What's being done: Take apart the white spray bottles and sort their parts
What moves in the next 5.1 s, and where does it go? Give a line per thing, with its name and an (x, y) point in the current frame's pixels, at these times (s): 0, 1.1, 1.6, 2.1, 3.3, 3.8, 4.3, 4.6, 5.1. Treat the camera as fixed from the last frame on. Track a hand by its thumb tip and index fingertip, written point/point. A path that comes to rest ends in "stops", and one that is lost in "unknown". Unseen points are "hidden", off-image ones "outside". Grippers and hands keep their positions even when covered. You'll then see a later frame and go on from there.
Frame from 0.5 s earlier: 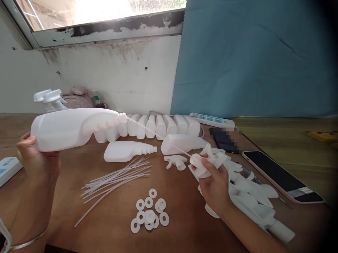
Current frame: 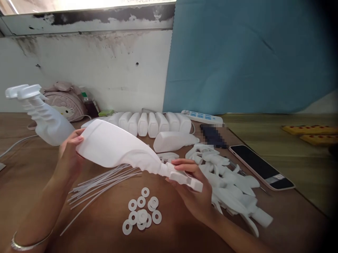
white plastic bottle: (116, 146) (126, 152) (124, 159) (112, 159) (159, 175) (142, 175) (82, 147) (63, 137) (66, 126)
white trigger spray head: (182, 179) (184, 173) (183, 172) (178, 175) (220, 140) (191, 150) (62, 110) (35, 102) (46, 94)
left hand: (84, 138)/(88, 132) (92, 150)/(92, 147) (95, 155)/(100, 138) (103, 164)/(92, 154) (141, 195)/(145, 170) (130, 197)/(132, 166) unknown
right hand: (173, 179)/(177, 171) (174, 174)/(181, 168) (174, 175)/(179, 168) (168, 174)/(166, 173) (187, 142)/(189, 131) (161, 160)/(167, 134) (159, 208)/(152, 185) (162, 214)/(149, 205) (163, 212)/(151, 204)

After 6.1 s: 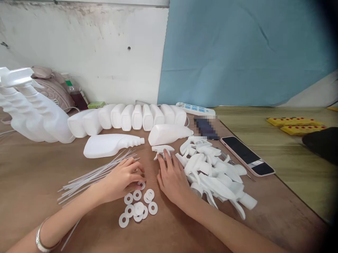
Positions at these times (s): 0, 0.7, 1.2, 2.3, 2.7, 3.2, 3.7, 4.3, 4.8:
white trigger spray head: (163, 150) (146, 171) (142, 178) (145, 177) (146, 177) (146, 177) (147, 170) (147, 172) (147, 174)
white ring washer: (142, 185) (143, 176) (143, 182) (145, 177) (147, 177) (147, 177) (151, 170) (150, 172) (150, 174)
thin white dip tube: hidden hidden hidden hidden hidden hidden (116, 166) (118, 158) (137, 143)
left hand: (140, 186)/(144, 184) (142, 177)/(141, 176) (145, 184)/(145, 176) (142, 182)/(146, 180) (146, 184)/(146, 177) (146, 183)/(148, 178) (115, 176)/(112, 180) (114, 164)/(116, 159) (133, 164)/(129, 155)
right hand: (164, 171)/(159, 157) (154, 179)/(147, 169) (152, 184)/(143, 176) (153, 182)/(146, 180) (150, 183)/(148, 172) (149, 184)/(148, 171) (153, 177)/(152, 168) (152, 179)/(151, 170) (151, 182)/(150, 172)

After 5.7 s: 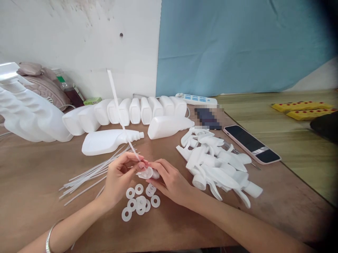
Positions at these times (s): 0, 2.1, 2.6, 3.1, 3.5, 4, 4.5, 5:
white trigger spray head: (148, 173) (190, 139) (209, 130) (229, 121) (247, 114) (208, 137) (173, 159) (175, 161)
white plastic bottle: (109, 141) (104, 139) (111, 137) (110, 135) (109, 135) (118, 141) (124, 148) (124, 149)
thin white dip tube: (120, 116) (129, 127) (148, 124) (165, 122) (177, 120) hidden hidden hidden
left hand: (143, 163)/(140, 162) (128, 153)/(126, 134) (107, 150)/(104, 131) (104, 149)/(101, 130) (103, 148)/(101, 130) (110, 156)/(109, 133) (116, 161)/(116, 140) (119, 161)/(116, 141)
right hand: (150, 179)/(147, 167) (187, 146)/(187, 136) unknown

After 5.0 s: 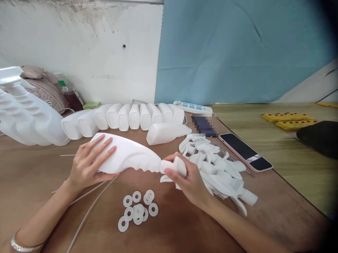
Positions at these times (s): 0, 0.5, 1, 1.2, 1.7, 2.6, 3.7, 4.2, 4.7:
white trigger spray head: (174, 168) (174, 168) (173, 175) (175, 176) (171, 172) (164, 173) hidden outside outside
white plastic bottle: (124, 155) (123, 154) (119, 154) (121, 154) (112, 150) (100, 162) hidden (4, 164) (3, 160)
left hand: (117, 167)/(116, 147) (116, 167)/(114, 147) (111, 169)/(112, 153) (110, 167)/(112, 153) (105, 162)/(99, 147) (135, 165)/(138, 151) unknown
right hand: (164, 170)/(171, 168) (164, 170)/(167, 168) (164, 169)/(169, 178) (164, 168)/(168, 176) (177, 171)/(177, 158) (166, 178)/(169, 194) (141, 192)/(139, 199) (99, 167)/(89, 170) (101, 164)/(101, 157)

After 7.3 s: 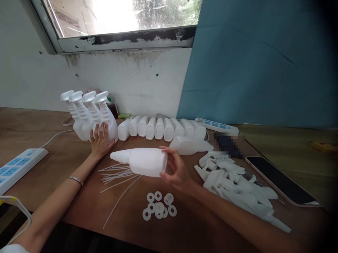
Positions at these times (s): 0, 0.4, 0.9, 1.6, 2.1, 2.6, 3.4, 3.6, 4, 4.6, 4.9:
white plastic bottle: (144, 161) (140, 150) (136, 149) stops
left hand: (114, 139)/(107, 125) (113, 140)/(86, 128) (116, 134)/(90, 129) (103, 135)/(90, 129) (89, 132)/(86, 128) (94, 133)/(70, 128) (107, 137)/(95, 124) (108, 137)/(99, 125) (114, 139)/(112, 129) (112, 139)/(109, 130) (122, 144)/(121, 138)
right hand: (160, 174)/(164, 153) (150, 155)/(154, 144) (146, 157)/(150, 143) (149, 157)/(152, 139) (149, 167)/(147, 148) (168, 217)/(158, 192) (173, 228)/(155, 213) (171, 223)/(155, 211) (178, 216)/(166, 203) (215, 208)/(202, 195) (222, 206)/(202, 195)

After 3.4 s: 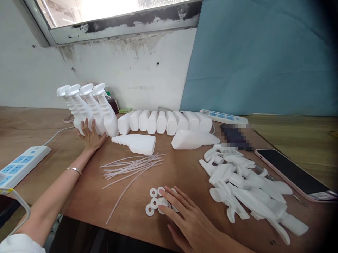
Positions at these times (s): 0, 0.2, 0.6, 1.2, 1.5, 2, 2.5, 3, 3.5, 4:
white trigger spray head: hidden hidden hidden hidden (224, 187) (215, 167) (169, 167) (182, 174) (175, 179) (173, 177)
white ring washer: (161, 190) (161, 190) (161, 190) (161, 190) (161, 190) (161, 188) (158, 187) (165, 177) (170, 178) (166, 176)
left hand: (107, 133)/(94, 120) (108, 133)/(98, 121) (114, 135)/(112, 125) (112, 135)/(108, 126) (122, 140)/(121, 134) (166, 195)/(169, 190) (164, 193)/(159, 187) (167, 177)/(167, 178) (170, 174)/(166, 174) (169, 182)/(167, 178)
right hand: (177, 223)/(158, 209) (175, 219)/(158, 207) (182, 212)/(169, 199) (221, 203)/(208, 190) (229, 202)/(207, 190) (218, 167)/(216, 158) (169, 161)/(166, 153) (182, 174)/(178, 160) (172, 182)/(173, 169) (175, 183)/(170, 169)

